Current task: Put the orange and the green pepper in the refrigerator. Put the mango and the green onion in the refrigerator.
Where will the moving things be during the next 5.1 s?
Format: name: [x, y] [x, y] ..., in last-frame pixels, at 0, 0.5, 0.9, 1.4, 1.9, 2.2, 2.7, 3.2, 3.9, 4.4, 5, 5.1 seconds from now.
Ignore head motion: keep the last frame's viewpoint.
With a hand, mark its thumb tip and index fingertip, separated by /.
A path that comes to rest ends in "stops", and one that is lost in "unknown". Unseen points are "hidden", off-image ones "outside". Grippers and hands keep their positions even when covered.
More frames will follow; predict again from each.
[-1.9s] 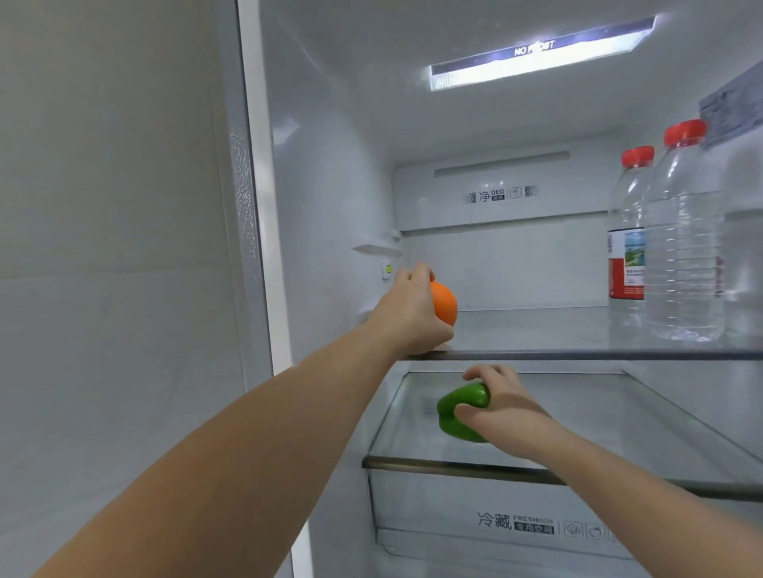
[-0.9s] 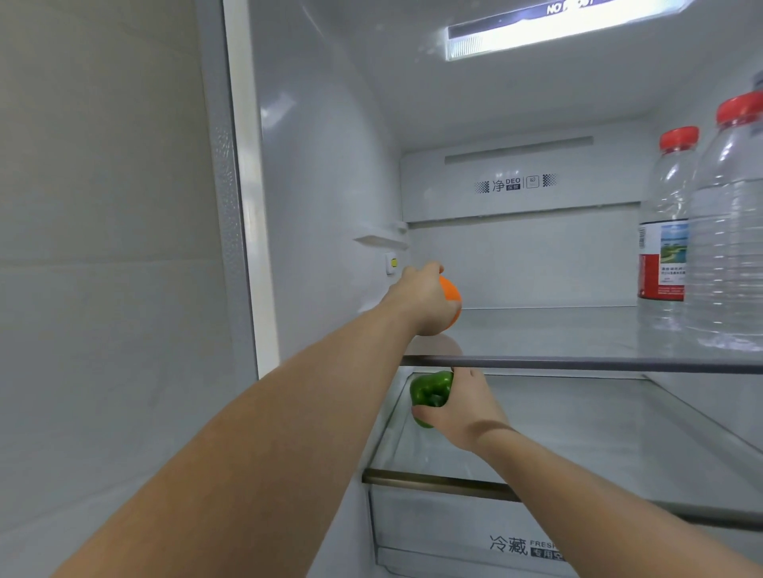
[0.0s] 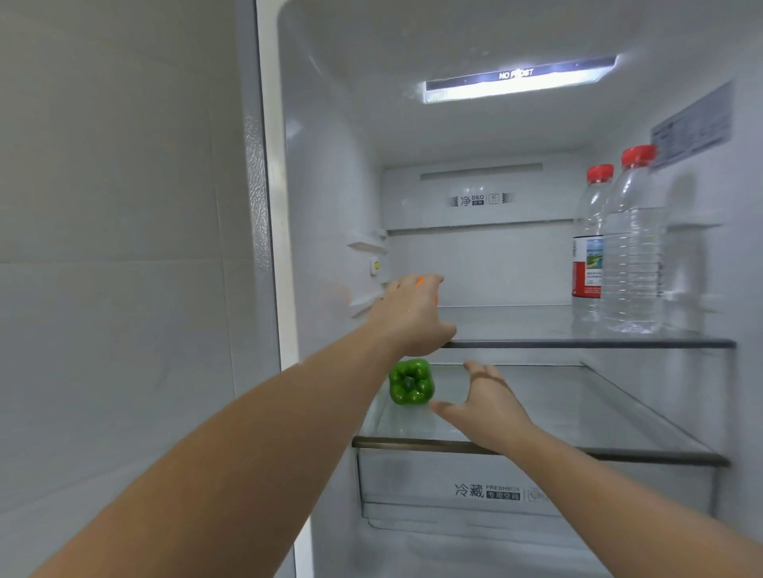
left hand: [446, 322]/[439, 273] [465, 429]/[478, 363] outside/[512, 493] unknown
right hand: [431, 395]/[467, 355] [480, 496]/[526, 435] outside unknown

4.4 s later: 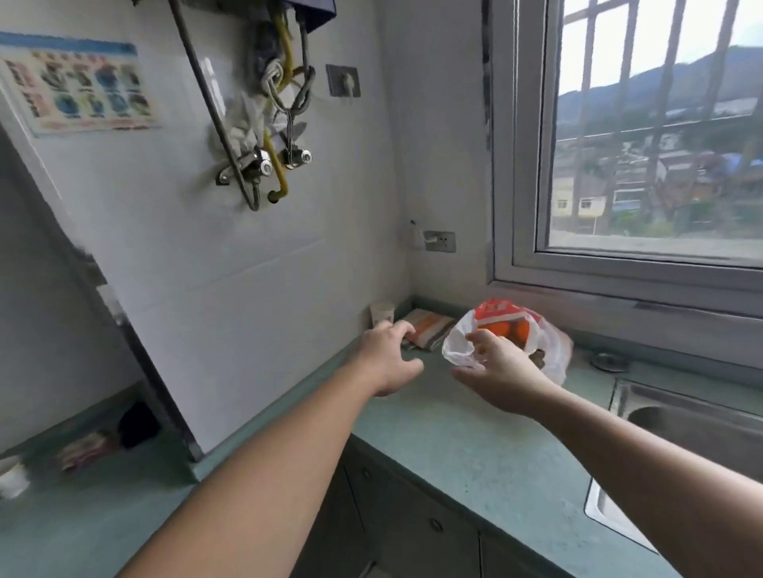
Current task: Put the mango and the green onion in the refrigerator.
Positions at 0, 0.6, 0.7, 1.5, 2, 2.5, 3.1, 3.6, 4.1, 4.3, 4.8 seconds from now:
yellow mango: hidden hidden hidden hidden hidden hidden [483, 330] [482, 310] [504, 291] [560, 305] hidden
green onion stalk: hidden hidden hidden [483, 363] [477, 358] [496, 343] [534, 327] [527, 312] [566, 306] [634, 332] hidden
left hand: [420, 356]/[415, 328] [454, 333]/[454, 318] [456, 334]/[457, 320] [473, 342]/[484, 339] [472, 336]/[475, 329] [481, 325]/[478, 327] [479, 343]/[485, 319] [488, 319]/[486, 297] [509, 269]/[511, 276] [574, 279]/[579, 285] unknown
right hand: [449, 365]/[465, 334] [500, 333]/[513, 319] [498, 327]/[512, 312] [491, 355]/[489, 357] [480, 367]/[481, 370] [499, 353]/[499, 355] [532, 321]/[524, 323] [516, 300]/[516, 314] [564, 278]/[558, 296] [641, 290]/[624, 314] unknown

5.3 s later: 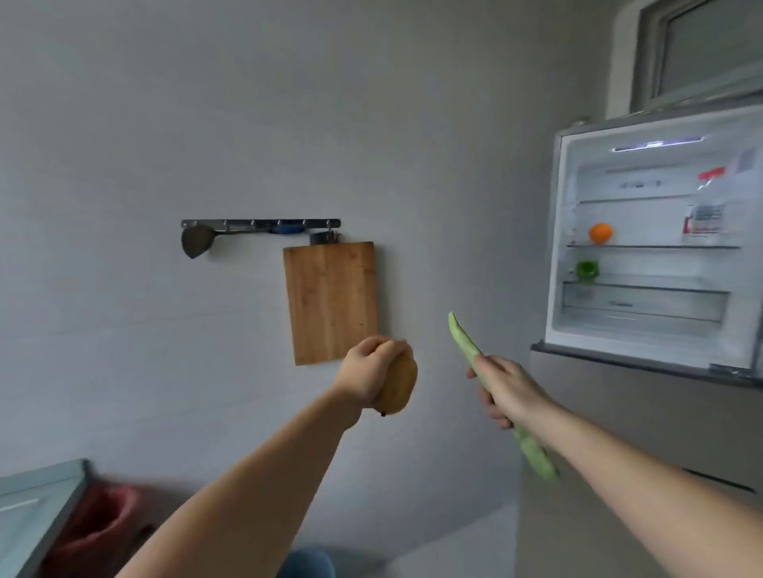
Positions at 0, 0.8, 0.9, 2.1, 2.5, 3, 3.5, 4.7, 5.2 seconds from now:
yellow mango: [395, 380] [501, 315] [513, 310] [578, 257] [606, 261] [624, 269] [622, 267] [604, 265] [604, 265]
green onion stalk: [501, 398] [589, 346] [598, 340] [623, 284] [642, 276] [645, 275] [643, 278] [630, 273] [630, 273]
left hand: [405, 338]/[408, 347] [510, 309]/[503, 294] [523, 305]/[514, 291] [586, 254]/[580, 249] [613, 265]/[605, 255] [630, 274]/[623, 261] [620, 270]/[621, 258] [621, 291]/[630, 275] [691, 308]/[707, 295]
right hand: [475, 357]/[470, 376] [591, 330]/[567, 334] [598, 323]/[575, 326] [616, 281]/[617, 277] [636, 274]/[639, 270] [645, 278]/[645, 273] [642, 276]/[643, 276] [643, 287]/[653, 274] [741, 315]/outside

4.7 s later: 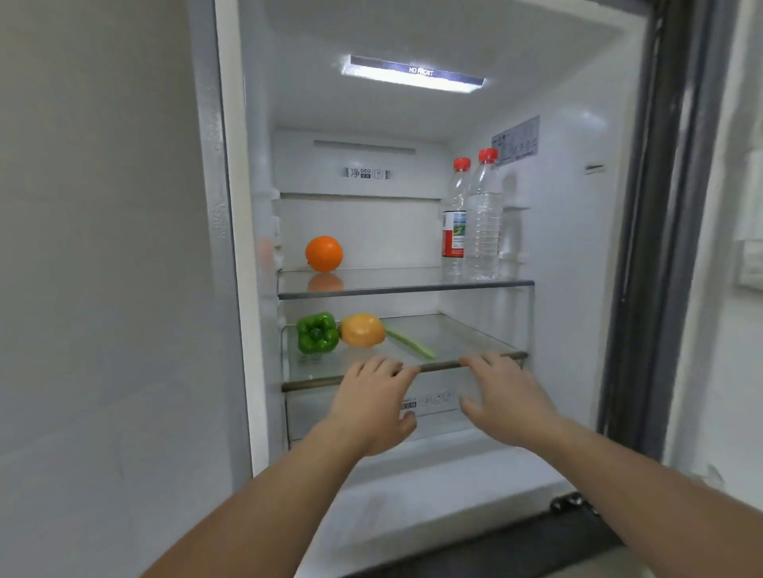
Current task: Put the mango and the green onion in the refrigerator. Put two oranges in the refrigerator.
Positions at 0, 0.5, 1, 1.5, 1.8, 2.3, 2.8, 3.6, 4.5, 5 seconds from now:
left hand: [417, 404]/[419, 356] [635, 483]/[624, 424] unknown
right hand: [456, 388]/[457, 350] outside unknown

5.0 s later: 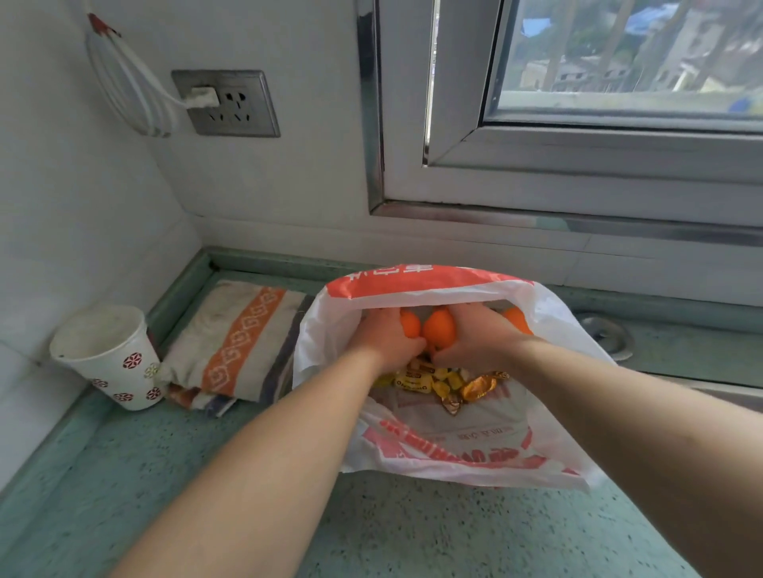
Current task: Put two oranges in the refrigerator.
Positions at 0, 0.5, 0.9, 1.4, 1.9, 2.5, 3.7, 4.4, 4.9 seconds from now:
orange: [405, 324] [398, 366] [432, 392] [654, 431] hidden hidden hidden hidden hidden
orange: [442, 328] [480, 382] [614, 419] outside hidden hidden hidden hidden hidden
left hand: [425, 344]/[412, 314] [438, 389]/[410, 334] [497, 418]/[447, 356] outside/[685, 339] unknown
right hand: [430, 363]/[427, 302] [442, 398]/[460, 349] [568, 423]/[575, 365] unknown

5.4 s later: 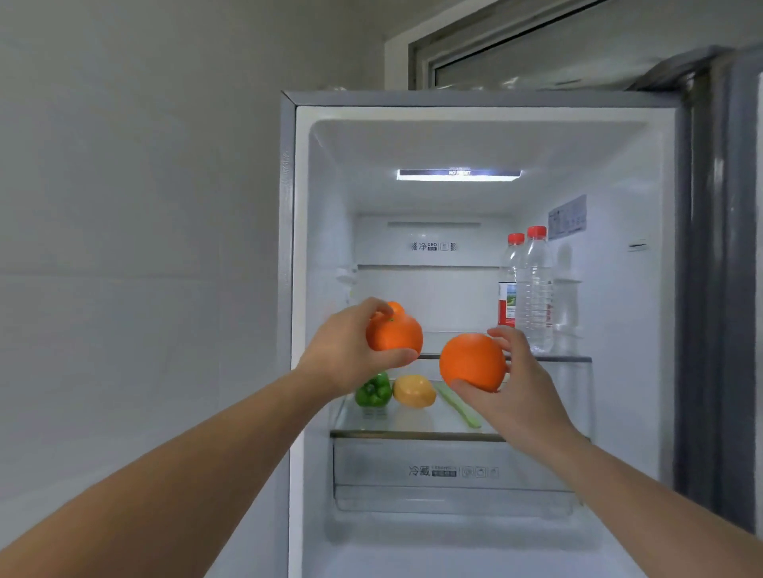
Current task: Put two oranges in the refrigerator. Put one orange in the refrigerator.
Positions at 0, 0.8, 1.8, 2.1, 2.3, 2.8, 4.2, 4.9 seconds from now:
orange: [395, 337] [393, 333] [383, 326] [381, 325] [381, 325] [381, 325] hidden hidden
orange: [472, 364] [430, 324] [427, 319] [427, 318] [427, 318] [427, 318] hidden hidden
left hand: [417, 356]/[396, 313] [399, 330]/[385, 308] [383, 328]/[378, 313] [388, 311]/[388, 292] [400, 317]/[397, 300] [426, 352]/[428, 334] unknown
right hand: [448, 380]/[484, 330] [425, 322]/[422, 302] [423, 320]/[424, 297] [429, 311]/[430, 281] [437, 314]/[434, 289] [456, 350]/[468, 329] unknown

